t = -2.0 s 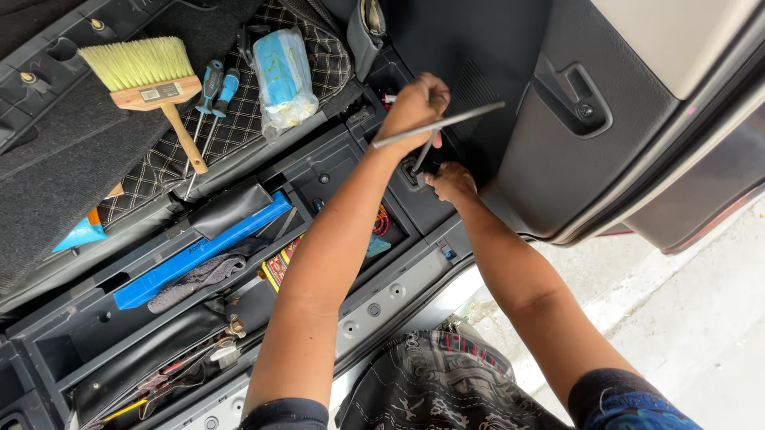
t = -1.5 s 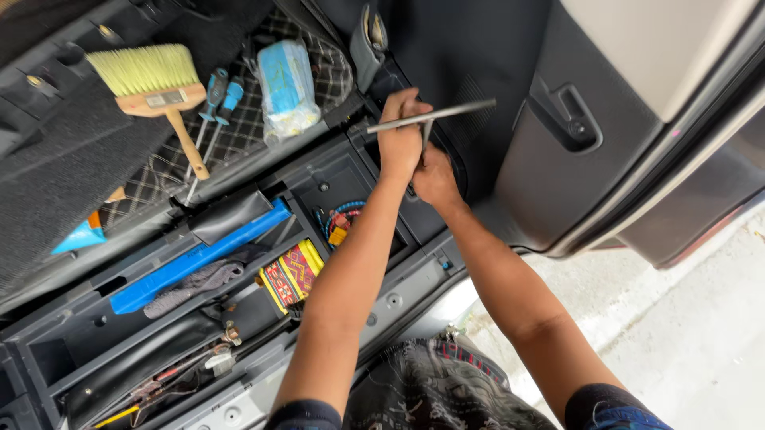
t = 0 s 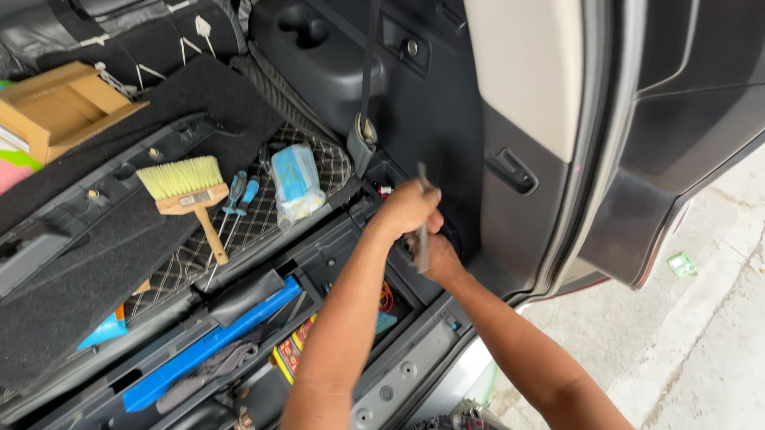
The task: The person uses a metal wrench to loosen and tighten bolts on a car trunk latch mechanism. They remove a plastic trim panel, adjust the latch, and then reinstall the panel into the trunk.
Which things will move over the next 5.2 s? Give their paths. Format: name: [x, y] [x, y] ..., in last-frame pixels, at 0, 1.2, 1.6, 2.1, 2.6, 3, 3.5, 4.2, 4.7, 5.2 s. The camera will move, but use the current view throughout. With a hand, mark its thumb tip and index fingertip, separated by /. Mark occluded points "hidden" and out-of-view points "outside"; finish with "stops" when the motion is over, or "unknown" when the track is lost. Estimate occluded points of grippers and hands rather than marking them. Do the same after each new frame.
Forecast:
metal T-handle wrench: [423, 227] [452, 179] [401, 208] [420, 199] [296, 236] [272, 355] [247, 387] [273, 385] [270, 382] [262, 383]
left hand: [439, 188]/[437, 196] [448, 186]/[443, 186] [453, 198]/[448, 187] [466, 210]/[449, 208] [309, 229]/[284, 253] [255, 318]/[237, 351] [187, 404]/[207, 425] [237, 413]/[199, 424] [241, 412]/[198, 427] [232, 410]/[193, 424]
right hand: [407, 241]/[403, 224] [408, 236]/[417, 234] [399, 233]/[406, 211] [404, 236]/[410, 215] [402, 243]/[419, 235] [403, 243]/[419, 248] [406, 292]/[411, 270] [421, 260]/[421, 263] [427, 272]/[434, 266] [423, 266]/[428, 265]

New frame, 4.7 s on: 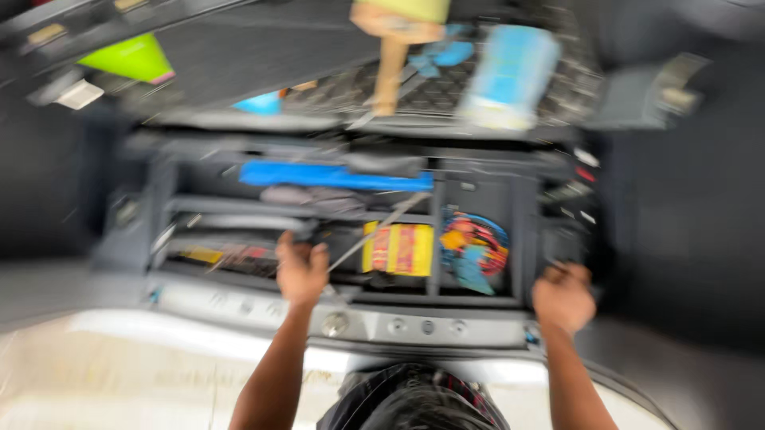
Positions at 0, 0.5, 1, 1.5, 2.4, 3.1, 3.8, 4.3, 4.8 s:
metal T-handle wrench: [356, 246] [353, 244] [359, 240] [375, 243] [337, 274] stops
small dark plastic tie-down latch: hidden hidden hidden hidden hidden hidden [500, 24] [492, 58] [438, 227]
left hand: [321, 248]/[287, 232] [317, 243]/[285, 228] [321, 246]/[294, 226] [352, 292]/[348, 264] [254, 335]/[261, 325] outside [509, 35]/[493, 6] [479, 67]/[480, 72] [422, 230]/[424, 232]
right hand: [558, 269]/[569, 268] [559, 260]/[563, 263] [556, 251]/[564, 255] [502, 285]/[507, 282] [491, 285]/[499, 281] [489, 291]/[497, 287] [488, 293]/[492, 291] [487, 293]/[490, 289] [461, 263]/[493, 229]

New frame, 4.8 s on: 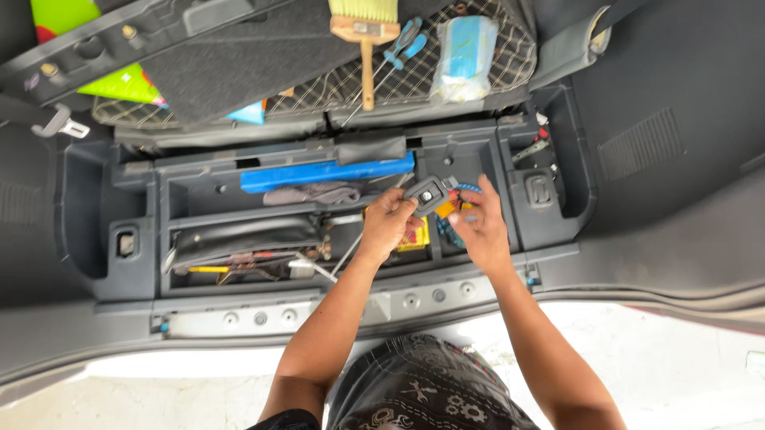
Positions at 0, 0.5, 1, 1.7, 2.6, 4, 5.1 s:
metal T-handle wrench: [350, 251] [350, 251] [353, 244] [363, 236] [363, 235] [113, 229] [32, 229]
small dark plastic tie-down latch: [428, 195] [319, 265] [177, 292] [126, 239] [125, 241] [143, 239] [139, 238]
left hand: [414, 200]/[416, 203] [325, 249]/[313, 238] [179, 288]/[165, 277] [131, 234]/[120, 222] [121, 245]/[114, 226] [164, 243]/[129, 225] [158, 236]/[132, 230]
right hand: [455, 220]/[476, 185] [321, 289]/[329, 265] [352, 252]/[350, 233] [363, 249]/[365, 234] [351, 242]/[359, 232] [112, 237]/[124, 232] [49, 228]/[44, 223]

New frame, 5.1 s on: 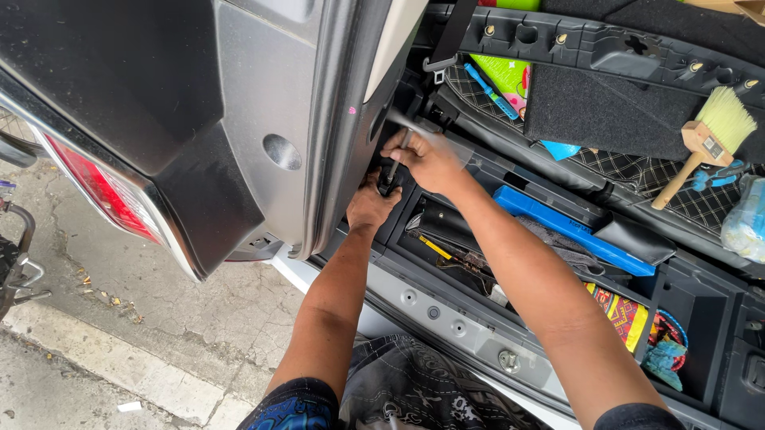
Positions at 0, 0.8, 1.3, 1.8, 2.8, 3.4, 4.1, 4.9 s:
metal T-handle wrench: [399, 150] [403, 143] [403, 146] [405, 148] [411, 144] [403, 137] [407, 158] [663, 360]
left hand: [401, 191]/[376, 171] [400, 190]/[376, 168] [400, 189]/[377, 166] [403, 153]/[396, 137] [402, 160]/[401, 159] [399, 148]/[398, 149] [377, 196]/[371, 183] [395, 170]/[364, 165]
right hand: [391, 151]/[388, 144] [388, 150]/[395, 146] [387, 149]/[385, 143] [401, 163]/[412, 127] [386, 147]/[403, 123] [412, 113]/[380, 119] [376, 150]/[398, 139] [649, 322]/[628, 337]

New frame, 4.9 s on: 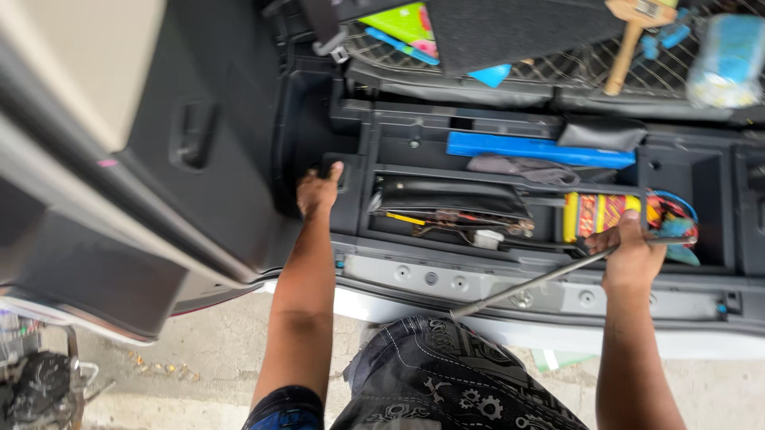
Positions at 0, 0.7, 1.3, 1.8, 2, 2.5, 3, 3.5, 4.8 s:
metal T-handle wrench: [604, 254] [618, 235] [567, 191] stops
long gray plastic trim panel: [371, 5] [371, 5] [371, 5] outside outside outside outside outside [512, 333]
left hand: [340, 159]/[313, 166] [374, 193]/[344, 182] [372, 198]/[341, 187] [373, 204]/[342, 192] [374, 206]/[343, 194] [373, 207]/[343, 194] [372, 205]/[342, 192] [381, 197]/[349, 181] [380, 308]/[391, 301]
right hand: [631, 211]/[617, 234] [656, 235]/[634, 260] [622, 145]/[651, 131] outside outside outside outside outside [655, 377]/[651, 368]

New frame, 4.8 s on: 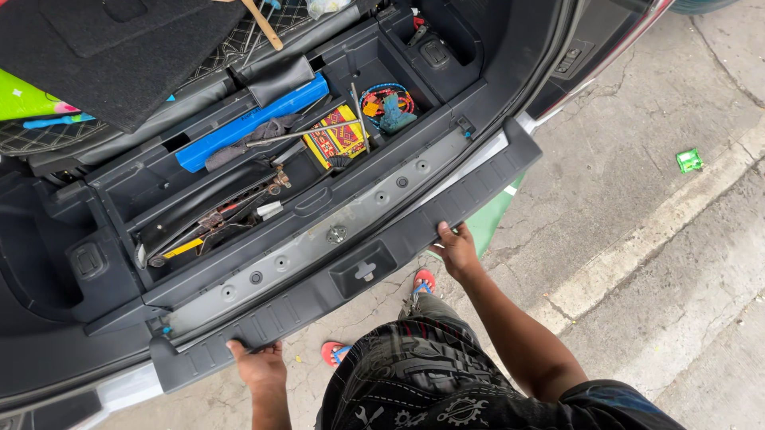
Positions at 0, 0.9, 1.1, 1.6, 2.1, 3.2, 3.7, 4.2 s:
long gray plastic trim panel: [362, 270] [355, 258] [351, 242] [352, 243] [336, 237] [340, 250] [337, 244] [332, 245]
left hand: [224, 341]/[242, 327] [229, 341]/[238, 330] [232, 314]/[244, 308] [242, 306]/[256, 306] [213, 302]/[231, 302] [223, 309]/[248, 319] [154, 335]/[175, 352] [142, 331]/[155, 347]
right hand: [440, 218]/[441, 214] [422, 202]/[421, 203] [411, 191]/[410, 201] [409, 190]/[410, 203] [401, 192]/[402, 206] [412, 197]/[411, 207] [415, 186]/[411, 195] [410, 185]/[406, 193]

